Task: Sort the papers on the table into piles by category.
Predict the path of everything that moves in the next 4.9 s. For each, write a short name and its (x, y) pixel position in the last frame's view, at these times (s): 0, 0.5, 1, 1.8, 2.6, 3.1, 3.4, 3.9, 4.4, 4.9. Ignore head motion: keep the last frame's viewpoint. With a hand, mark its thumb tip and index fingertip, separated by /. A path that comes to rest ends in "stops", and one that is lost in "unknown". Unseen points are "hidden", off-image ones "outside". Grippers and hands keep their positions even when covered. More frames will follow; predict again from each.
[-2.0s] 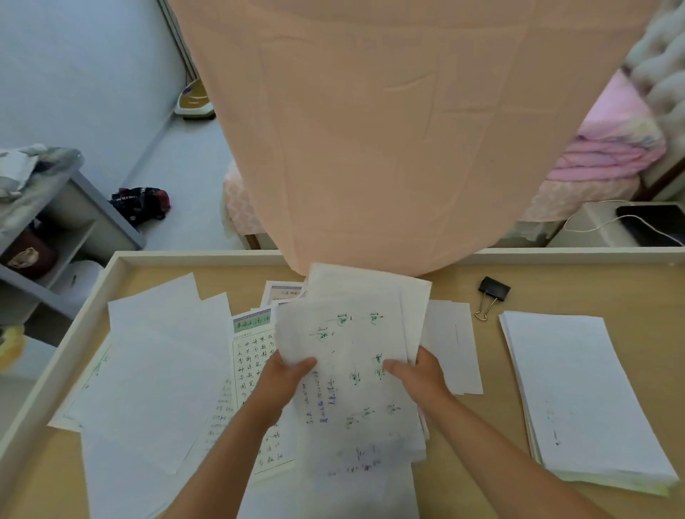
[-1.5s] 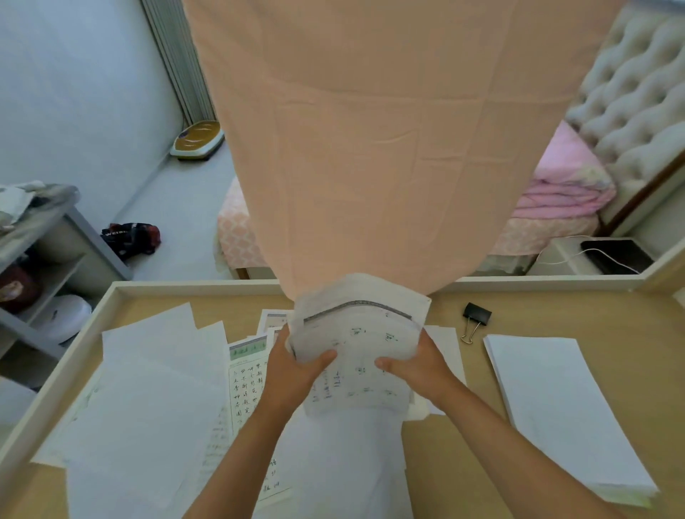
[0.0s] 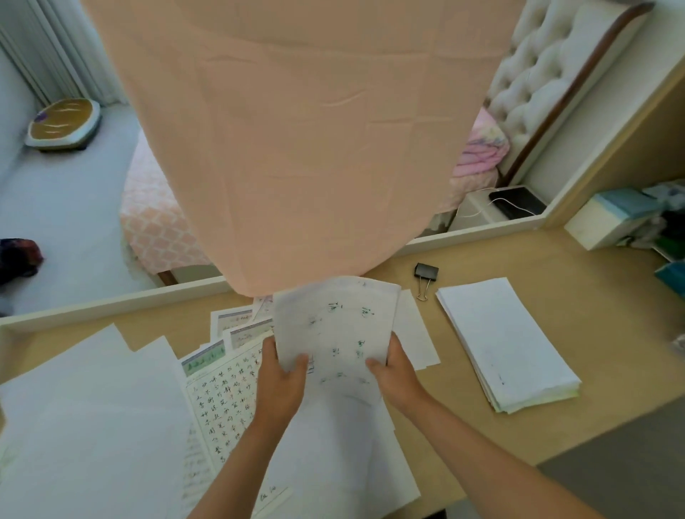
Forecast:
bunch of papers with green and blue notes: (336, 348) (466, 337) (507, 342) (496, 330) stops
bunch of blank white papers: (337, 449) (337, 449) (337, 449) (337, 449) (316, 394) (296, 414) (297, 404) (269, 405) (352, 363) (343, 357)
left hand: (307, 350)/(288, 333) (434, 329)/(430, 321) (505, 345)/(485, 335) (348, 377)/(318, 359) (293, 410)/(292, 406) (262, 433)/(258, 426) (243, 450)/(216, 438) (237, 445)/(236, 425) (299, 376)/(274, 367) (305, 396)/(306, 380)
right hand: (369, 359)/(370, 330) (509, 321)/(499, 300) (543, 341)/(540, 317) (410, 368)/(398, 358) (341, 402)/(342, 388) (325, 398)/(331, 379) (328, 376)/(320, 371) (296, 389)/(298, 380) (390, 356)/(395, 346) (375, 354)/(374, 336)

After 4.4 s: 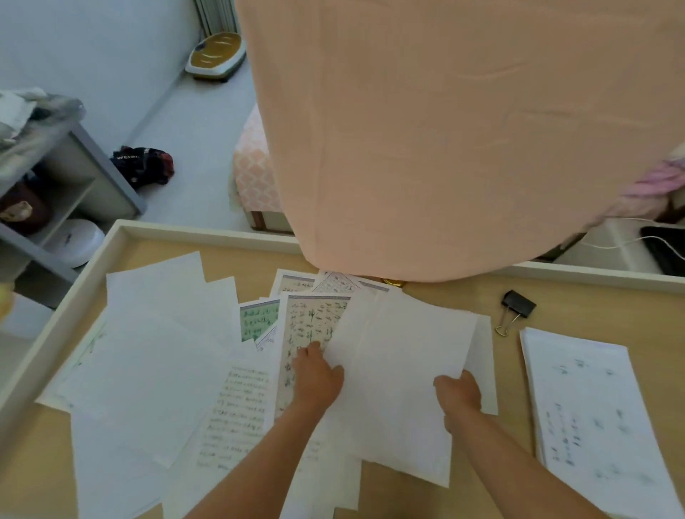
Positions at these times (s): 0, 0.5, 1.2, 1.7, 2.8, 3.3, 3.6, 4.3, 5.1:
bunch of blank white papers: (394, 383) (377, 376) (313, 380) (289, 388) (373, 393) (340, 414) (339, 416) (343, 441) (352, 436)
blank cream sheet: (418, 364) (418, 364) (418, 364) (386, 363) hidden hidden hidden hidden hidden
sheet with lines of handwriting: (236, 428) (236, 428) (236, 428) hidden (265, 436) (247, 447) (234, 449) (258, 435) hidden
left hand: (337, 367)/(316, 346) (335, 390)/(342, 373) (277, 375)/(270, 368) (251, 388)/(248, 374) (256, 415)/(202, 386) (225, 420)/(222, 409) (210, 400)/(215, 399) (251, 363)/(271, 350) (260, 404)/(251, 358)
right hand: (440, 385)/(449, 374) (423, 377)/(429, 355) (364, 361)/(368, 342) (390, 346)/(391, 305) (402, 383)/(403, 367) (363, 400)/(355, 379) (363, 405)/(356, 389) (359, 421)/(355, 388) (379, 402)/(378, 398)

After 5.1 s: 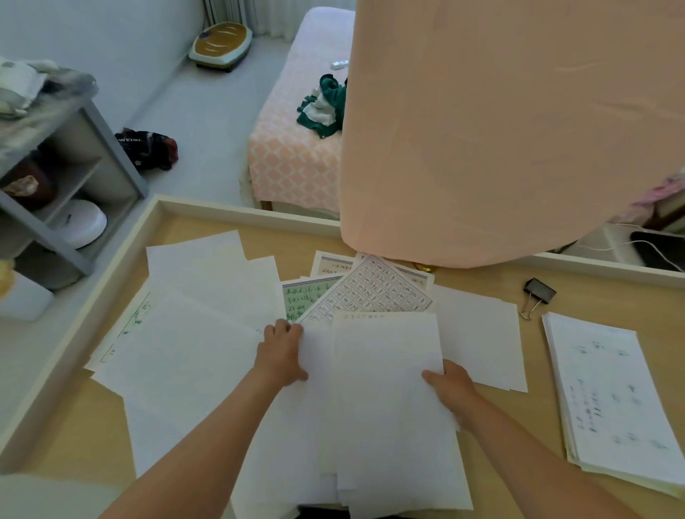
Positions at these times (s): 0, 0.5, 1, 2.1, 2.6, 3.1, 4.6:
bunch of blank white papers: (394, 407) (342, 412) (376, 380) stops
blank off-white sheet: (177, 358) (177, 358) (197, 371) (233, 360) (345, 358) (362, 363) (364, 350)
few blank white sheets: hidden hidden (286, 404) (286, 404) (262, 405) (287, 404) (286, 382)
left hand: (311, 374)/(299, 331) (280, 386)/(274, 349) (254, 411)/(214, 391) (192, 390)/(181, 372) (275, 395)/(244, 375) (270, 372)/(271, 367) (230, 354)/(227, 355)
right hand: (426, 372)/(424, 370) (369, 376)/(379, 353) (404, 345)/(406, 335) (284, 328)/(266, 351) (378, 367)/(390, 321) (366, 386)/(358, 358) (306, 370)/(311, 356)

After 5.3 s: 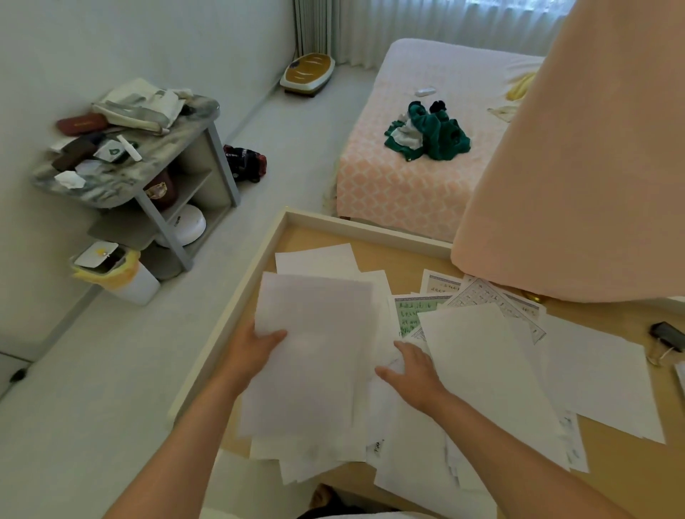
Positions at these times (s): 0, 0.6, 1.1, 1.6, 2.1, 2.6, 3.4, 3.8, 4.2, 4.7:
bunch of blank white papers: (498, 396) (437, 374) (483, 396) (479, 407) (504, 417) (475, 408) (516, 375) (604, 325) (598, 370) (588, 385)
few blank white sheets: (310, 358) (440, 361) hidden hidden hidden hidden hidden hidden hidden hidden
left hand: (284, 332)/(281, 320) (399, 339)/(401, 320) (477, 370)/(455, 355) (473, 383)/(432, 361) (433, 374)/(411, 348) (422, 363)/(429, 367) (495, 372)/(492, 355) (610, 348)/(577, 325) (626, 368)/(583, 332) (586, 342)/(556, 315)
right hand: (375, 366)/(395, 340) (474, 356)/(474, 349) (525, 391)/(548, 369) (533, 403)/(536, 390) (567, 419)/(563, 407) (537, 417)/(537, 402) (569, 381)/(567, 358) (658, 356)/(680, 320) (631, 374)/(648, 337) (651, 386)/(638, 352)

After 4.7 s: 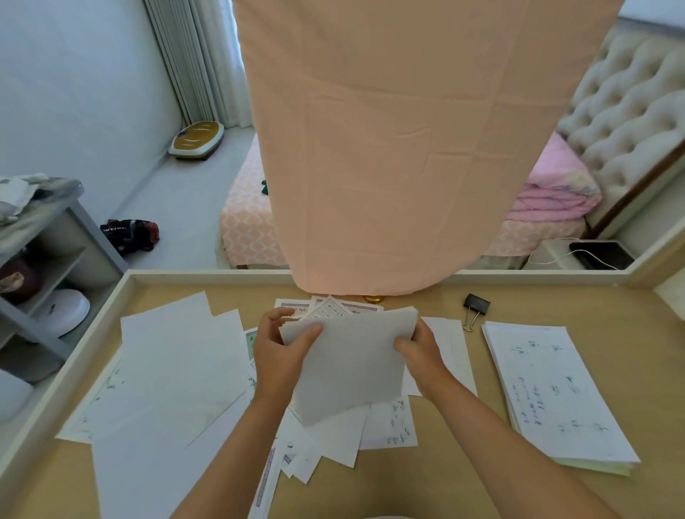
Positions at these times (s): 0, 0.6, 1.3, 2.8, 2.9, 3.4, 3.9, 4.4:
bunch of blank white papers: (348, 362) (351, 337) (353, 351) (462, 382) (497, 376) (552, 392) (541, 371) (541, 371)
left hand: (321, 327)/(296, 311) (336, 309)/(343, 295) (305, 346)/(294, 334) (434, 361)/(429, 346) (468, 360)/(463, 346) (554, 388)/(525, 375) (527, 365)/(493, 341) (352, 367)/(339, 343)
right hand: (394, 348)/(385, 323) (376, 311)/(372, 274) (402, 355)/(410, 333) (512, 378)/(507, 354) (549, 372)/(544, 352) (598, 398)/(600, 379) (583, 376)/(573, 351) (415, 370)/(404, 358)

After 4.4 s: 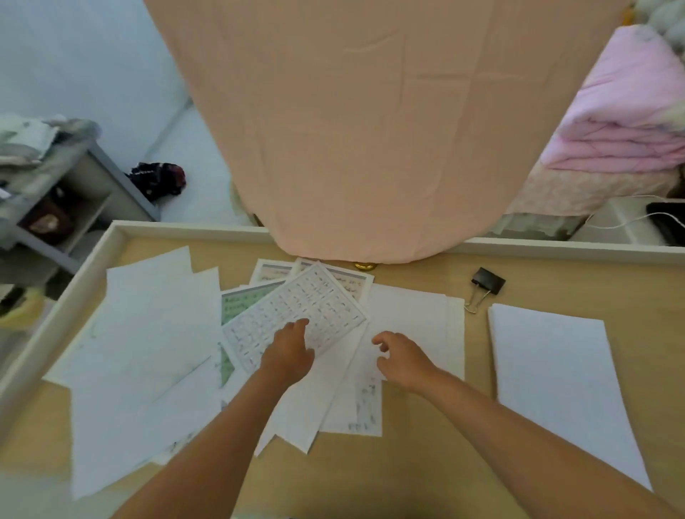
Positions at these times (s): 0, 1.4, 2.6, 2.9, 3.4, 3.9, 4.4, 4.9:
papers topped by a character grid sheet: (294, 321) (336, 341) (278, 352) (274, 354) (272, 345) (331, 366) (400, 356) (396, 350)
pair of plain white sheets: (417, 326) (417, 326) (417, 326) (417, 326) (399, 362) (414, 380) (420, 447) hidden
sheet with green handwriting: hidden hidden hidden hidden hidden (249, 324) (278, 329) (282, 341)
left hand: (312, 345)/(304, 317) (294, 341)/(271, 317) (236, 349)/(225, 348) (234, 354)/(237, 346) (230, 348)/(233, 344) (289, 373)/(292, 370) (314, 360)/(310, 346) (316, 392)/(278, 346)
right hand: (381, 357)/(375, 340) (367, 328)/(368, 317) (301, 338)/(313, 318) (306, 338)/(311, 324) (370, 334)/(393, 293) (391, 336)/(405, 324) (422, 359)/(423, 345) (423, 355)/(423, 340)

